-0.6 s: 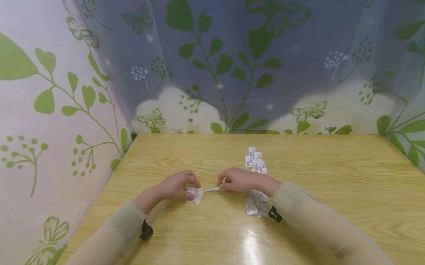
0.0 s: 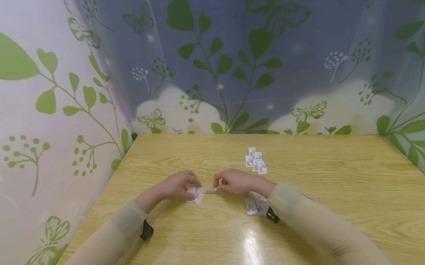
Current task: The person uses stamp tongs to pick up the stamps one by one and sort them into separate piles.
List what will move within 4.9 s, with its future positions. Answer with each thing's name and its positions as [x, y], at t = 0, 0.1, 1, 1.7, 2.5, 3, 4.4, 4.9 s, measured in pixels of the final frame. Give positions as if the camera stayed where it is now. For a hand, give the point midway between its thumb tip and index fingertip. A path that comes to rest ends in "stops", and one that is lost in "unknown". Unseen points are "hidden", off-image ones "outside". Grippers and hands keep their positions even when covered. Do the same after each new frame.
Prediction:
metal stamp tongs: [212, 191] [212, 190] [238, 188] [235, 190] [244, 185] [269, 182] [279, 191] [226, 189]
pale pinkish stamp packet: [199, 196] [199, 196] [223, 194] [223, 196] [227, 189] [253, 183] [271, 209] [271, 209]
left hand: [199, 189] [199, 188] [214, 190] [219, 196] [209, 187] [196, 189] [195, 190] [190, 190]
right hand: [216, 186] [217, 186] [240, 184] [239, 186] [247, 183] [274, 181] [281, 188] [232, 185]

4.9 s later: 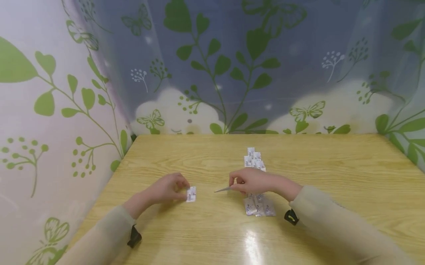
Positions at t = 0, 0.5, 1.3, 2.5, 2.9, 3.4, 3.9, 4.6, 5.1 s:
metal stamp tongs: [225, 189] [208, 191] [205, 188] [229, 176] [263, 158] [280, 158] [277, 158] [285, 159] [307, 170]
white printed stamp packet: [191, 194] [191, 194] [191, 195] [214, 179] [247, 162] [266, 160] [264, 161] stops
left hand: [189, 190] [189, 191] [189, 191] [198, 182] [219, 181] [240, 200] [244, 201] [235, 196] [208, 184]
right hand: [231, 186] [213, 186] [211, 185] [232, 172] [263, 158] [281, 157] [278, 157] [287, 159] [308, 170]

